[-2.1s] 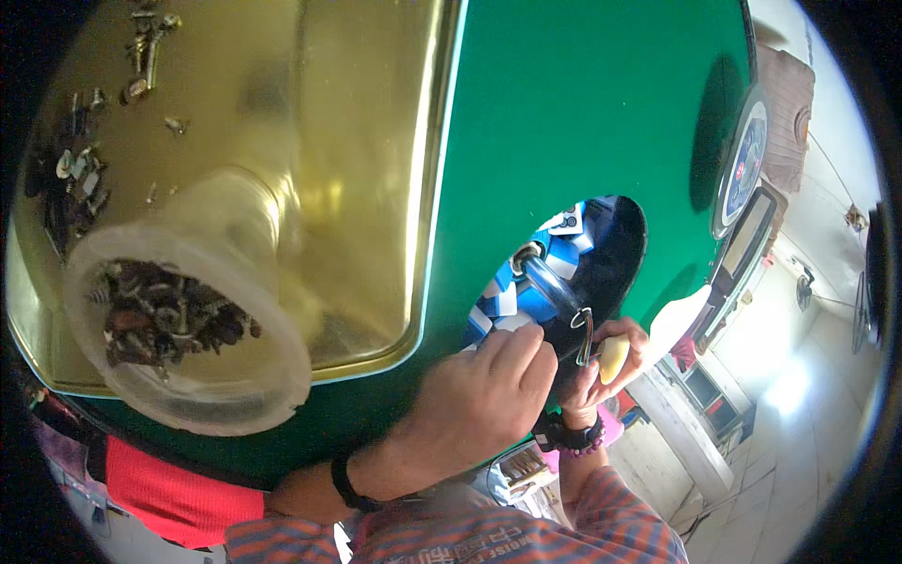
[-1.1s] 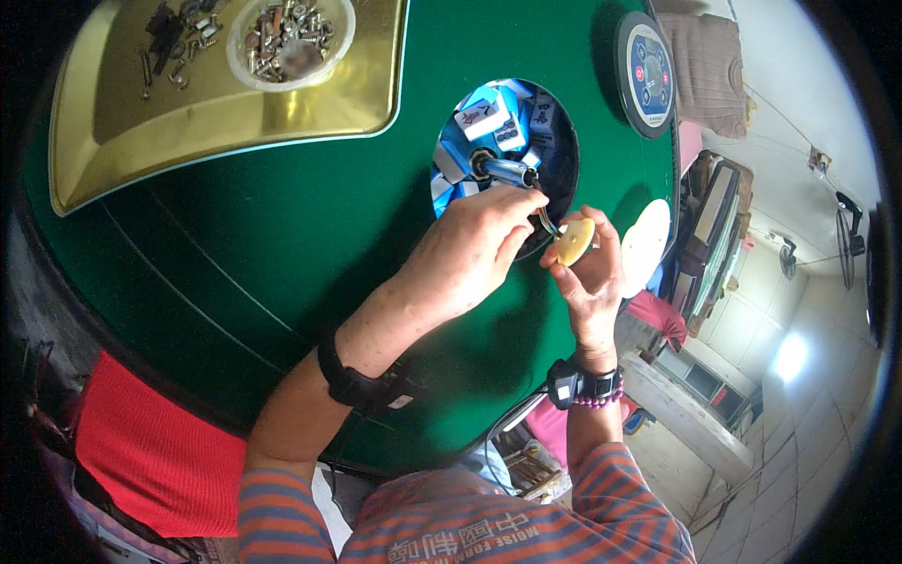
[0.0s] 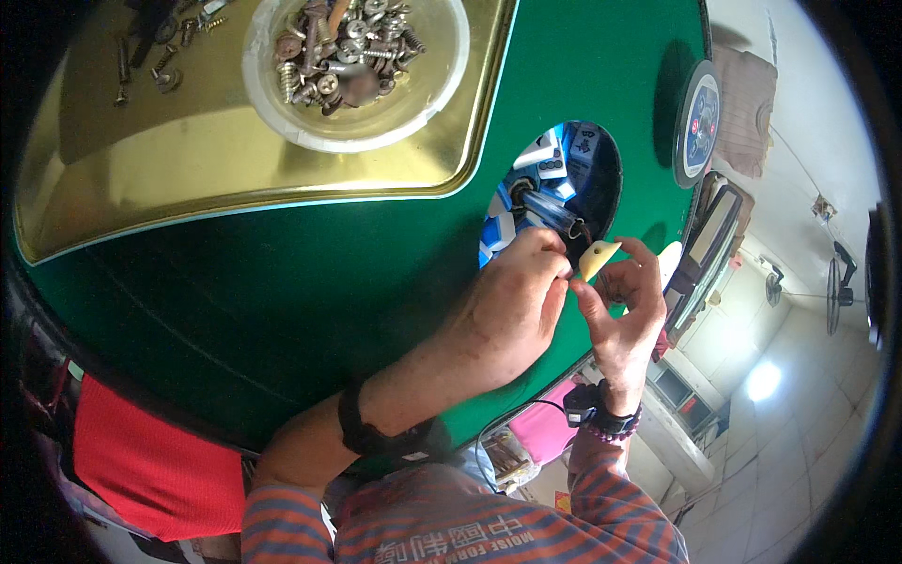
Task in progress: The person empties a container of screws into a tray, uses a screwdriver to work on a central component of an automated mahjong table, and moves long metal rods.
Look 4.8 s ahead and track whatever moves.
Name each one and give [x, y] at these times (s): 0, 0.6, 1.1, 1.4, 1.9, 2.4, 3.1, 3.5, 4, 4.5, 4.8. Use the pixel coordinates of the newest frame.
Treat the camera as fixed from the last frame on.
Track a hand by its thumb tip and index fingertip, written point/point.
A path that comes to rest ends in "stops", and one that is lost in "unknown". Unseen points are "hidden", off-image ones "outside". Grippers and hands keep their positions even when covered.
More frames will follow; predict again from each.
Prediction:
cream plastic flange: [596, 258] [586, 236] [586, 236] [586, 238] [584, 231] hidden hidden hidden hidden [574, 252] [572, 245]
multicolored wire cable with connector: hidden [607, 269] [603, 266] [602, 267] [601, 259] [603, 267] hidden hidden hidden [587, 273] [585, 269]
left hand: [556, 279]/[565, 267] [559, 286]/[568, 236] [563, 295]/[563, 228] [565, 296]/[562, 228] [573, 294]/[562, 225] [577, 297]/[562, 229] [575, 310]/[559, 234] [574, 316]/[555, 239] [583, 302]/[566, 228] [561, 317]/[551, 246] [565, 311]/[551, 233]
right hand: [569, 283]/[617, 240] [565, 268]/[612, 217] [566, 266]/[612, 218] [567, 271]/[611, 219] [571, 260]/[601, 219] [570, 265]/[602, 219] [567, 270]/[601, 218] [571, 280]/[600, 216] [574, 276]/[590, 213] [563, 286]/[588, 222] [556, 281]/[586, 219]

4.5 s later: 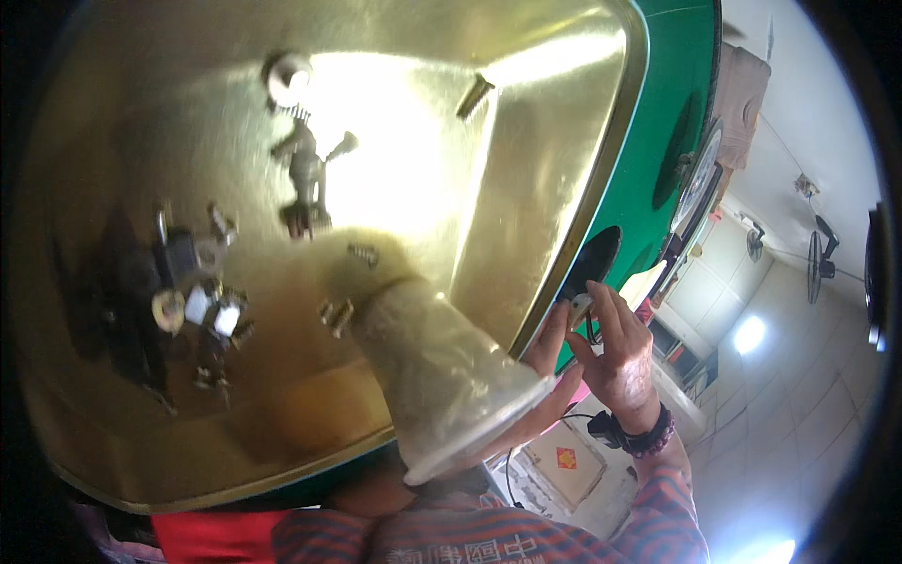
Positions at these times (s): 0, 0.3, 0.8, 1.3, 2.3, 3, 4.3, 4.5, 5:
multicolored wire cable with connector: [591, 327] [589, 325] [582, 333] [576, 342] hidden hidden hidden hidden hidden
left hand: [567, 364]/[558, 303] [571, 363]/[560, 294] [575, 367]/[563, 294] [556, 386]/[539, 310] [553, 386]/[544, 301] [543, 390]/[537, 306] [547, 383]/[524, 288] [550, 383]/[527, 286] [544, 383]/[518, 287]
right hand: [568, 334]/[594, 281] [563, 332]/[592, 279] [564, 336]/[597, 280] [542, 343]/[572, 288] [533, 351]/[569, 300] [533, 348]/[563, 297] [519, 335]/[564, 284] [523, 334]/[566, 284] [513, 334]/[548, 293]

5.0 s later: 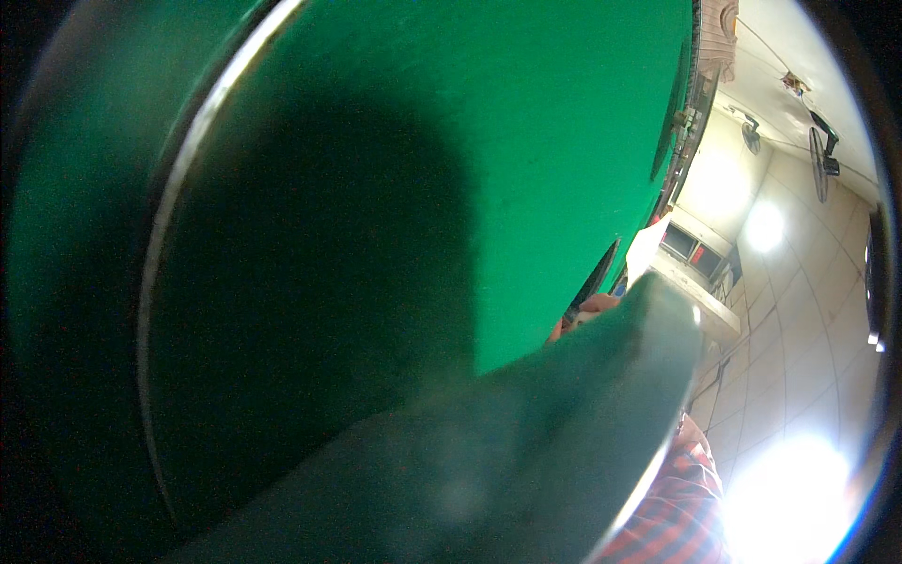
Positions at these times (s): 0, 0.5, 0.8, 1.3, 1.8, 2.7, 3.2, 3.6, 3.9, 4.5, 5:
right hand: [557, 350]/[583, 303] [562, 353]/[581, 305] [561, 351]/[583, 305] [563, 349]/[588, 305] [568, 349]/[597, 308] [572, 340]/[599, 301] [557, 340]/[588, 304] [541, 359]/[569, 310] [545, 360]/[573, 307] [553, 367]/[587, 314] [556, 367]/[587, 313]

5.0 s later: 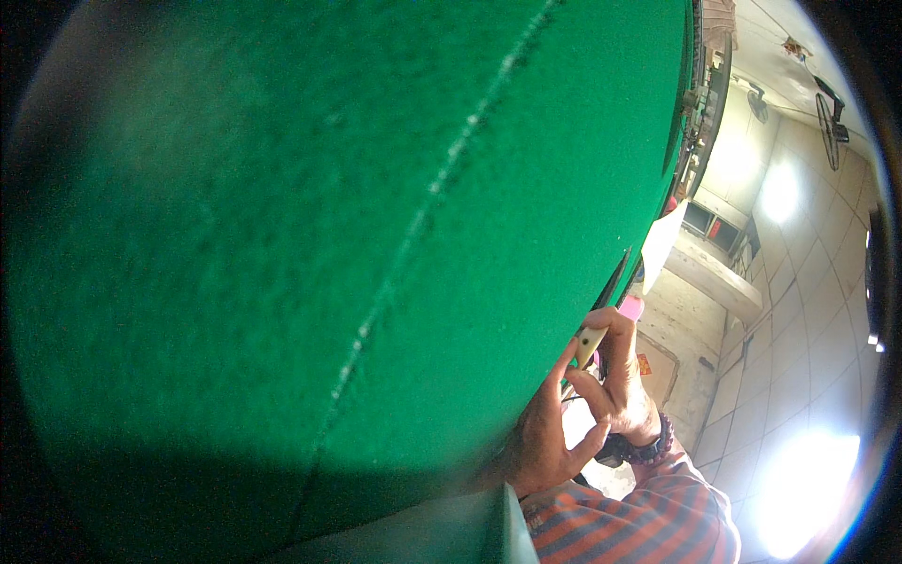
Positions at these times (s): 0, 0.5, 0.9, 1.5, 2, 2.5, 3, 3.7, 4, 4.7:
cream plastic flange: [589, 344] [588, 345] [590, 344] [583, 344] [596, 350] [608, 354] stops
left hand: [607, 417]/[571, 334] [603, 416]/[569, 337] [603, 415]/[572, 335] [595, 408]/[558, 335] [562, 357]/[524, 284] [468, 448]/[455, 457] [418, 465]/[412, 475] [414, 447]/[399, 457] [414, 454]/[397, 462] [432, 490]/[417, 496]
right hand: [561, 377]/[590, 319] [560, 379]/[588, 322] [559, 378]/[589, 320] [557, 368]/[581, 312] [585, 365]/[641, 312] [528, 342]/[571, 291] [489, 377]/[489, 368] [527, 393]/[526, 391] [595, 451]/[592, 451] outside

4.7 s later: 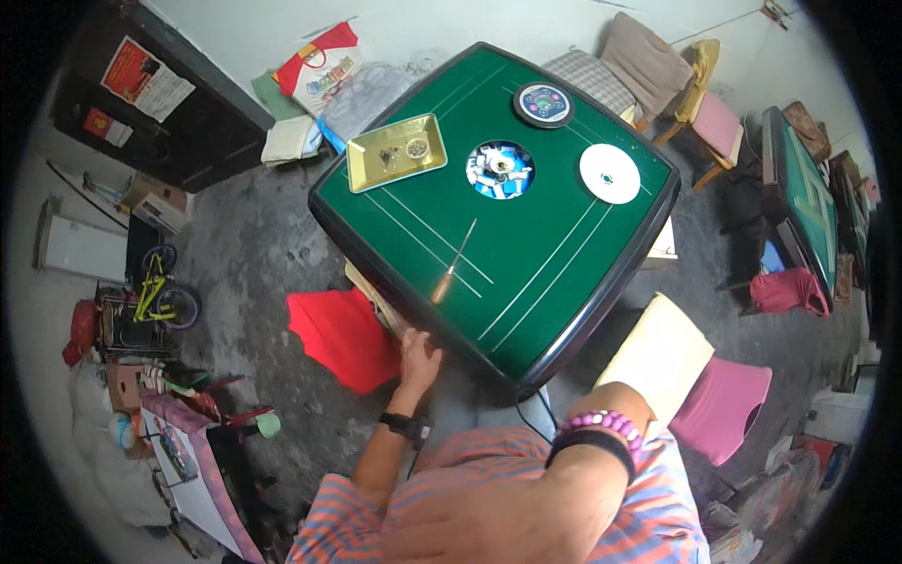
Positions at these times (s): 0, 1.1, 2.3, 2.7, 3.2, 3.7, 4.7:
gold metal tray with screws: [396, 152] [396, 152] [396, 152] [421, 167] [416, 197] [410, 233] [396, 196]
left hand: [437, 353]/[425, 337] [323, 368]/[325, 357] [214, 268]/[214, 268] [221, 207]/[223, 208] [282, 133]/[283, 134] [348, 144]/[349, 147] [458, 103]/[459, 103]
right hand: outside [339, 363]/[334, 355] [341, 245]/[346, 246] [411, 202]/[419, 214] [399, 247]/[402, 245] [372, 273]/[376, 270] [365, 161]/[370, 166]

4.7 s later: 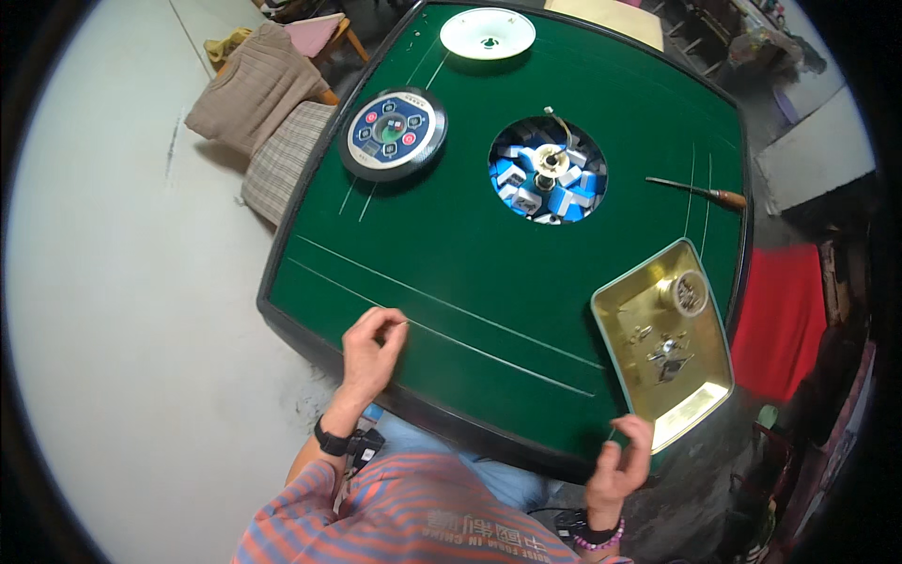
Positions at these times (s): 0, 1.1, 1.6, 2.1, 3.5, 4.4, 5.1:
multicolored wire cable with connector: [565, 133] [565, 133] [565, 133] [565, 133] [568, 133] [575, 151] [579, 144]
left hand: [400, 324]/[400, 322] [318, 327]/[317, 331] unknown
right hand: [614, 439]/[624, 423] [582, 184]/[588, 161] [575, 176]/[574, 160] [576, 170]/[579, 153] [571, 167]/[569, 162] [573, 185]/[574, 181] [577, 174]/[577, 175]

